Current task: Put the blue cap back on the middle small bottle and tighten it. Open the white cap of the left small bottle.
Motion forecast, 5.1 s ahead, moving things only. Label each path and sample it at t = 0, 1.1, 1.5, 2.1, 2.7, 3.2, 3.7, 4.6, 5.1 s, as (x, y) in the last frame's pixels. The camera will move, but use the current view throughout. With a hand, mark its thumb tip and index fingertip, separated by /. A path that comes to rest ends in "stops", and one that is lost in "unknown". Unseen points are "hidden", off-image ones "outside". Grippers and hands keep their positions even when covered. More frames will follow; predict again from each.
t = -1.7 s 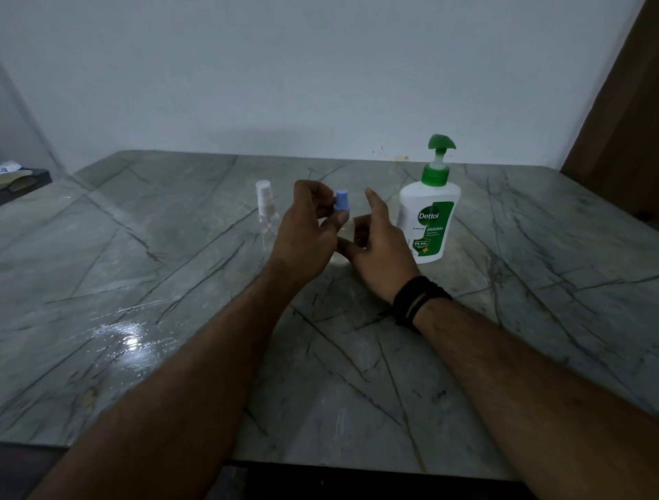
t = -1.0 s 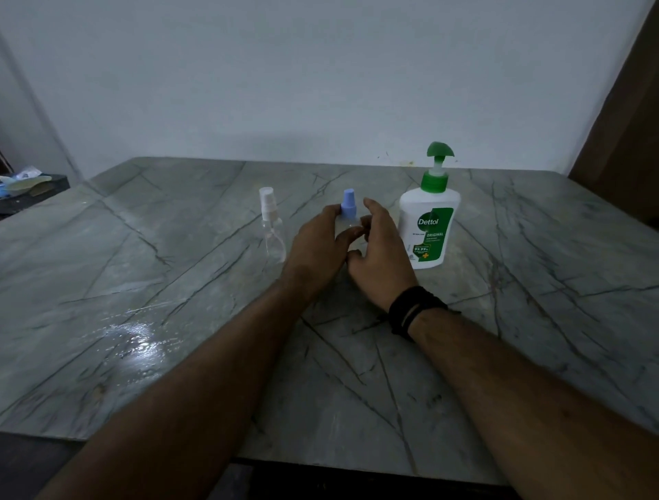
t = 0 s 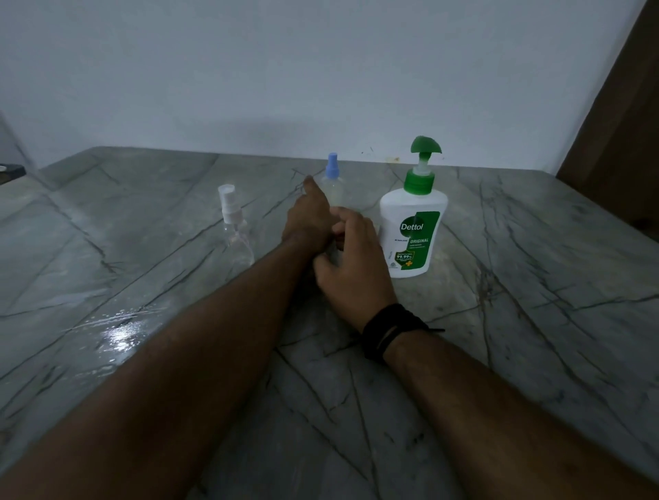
small clear plastic bottle: (238, 245) (238, 245) (310, 249) (312, 250) (313, 251) (312, 250) (310, 247) (311, 244) (304, 244)
white spray cap with tube: (230, 203) (230, 203) (306, 208) (306, 211) (309, 210) (309, 208) (235, 160) (295, 260) (286, 258)
left hand: (345, 207)/(312, 180) (252, 210)/(223, 192) (324, 221)/(315, 204) (326, 222)/(309, 197) (324, 225)/(312, 200) (311, 219)/(315, 205) (262, 162)/(248, 157) (319, 271)/(305, 235) (320, 259)/(301, 253)
right hand: (320, 257)/(331, 210) (316, 248)/(321, 220) (296, 254)/(310, 222) (297, 250)/(307, 230) (296, 252)/(307, 229) (293, 253)/(308, 235) (287, 258)/(305, 232) (304, 257)/(309, 224) (300, 189)/(319, 119)

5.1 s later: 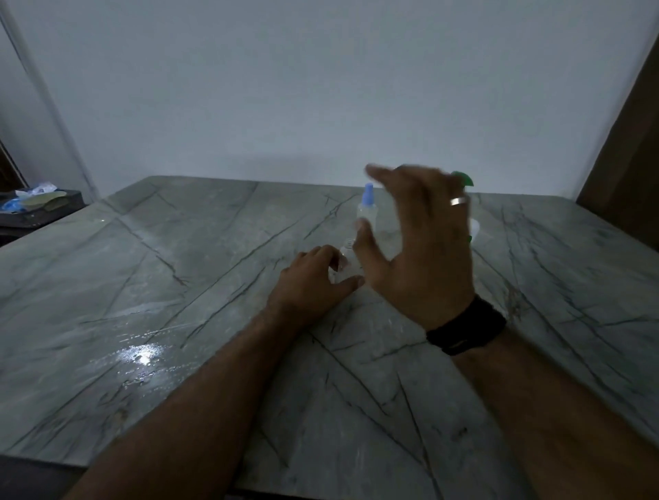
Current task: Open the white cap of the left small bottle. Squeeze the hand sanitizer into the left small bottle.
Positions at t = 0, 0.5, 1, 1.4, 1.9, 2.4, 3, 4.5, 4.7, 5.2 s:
white Dettol bottle with green pump: (473, 231) (473, 231) (404, 275) (408, 287) (388, 280) (400, 285) stops
left hand: (365, 275)/(345, 271) (364, 278)/(341, 269) (366, 280)/(343, 265) (365, 278)/(344, 256) (361, 271)/(340, 246) (367, 265)/(350, 247) stops
right hand: (362, 218)/(379, 165) (397, 242)/(467, 166) (374, 272)/(375, 190) (377, 288)/(362, 216) (355, 284)/(336, 214) (366, 279)/(357, 217) (368, 280)/(364, 224) (365, 276)/(368, 222) stops

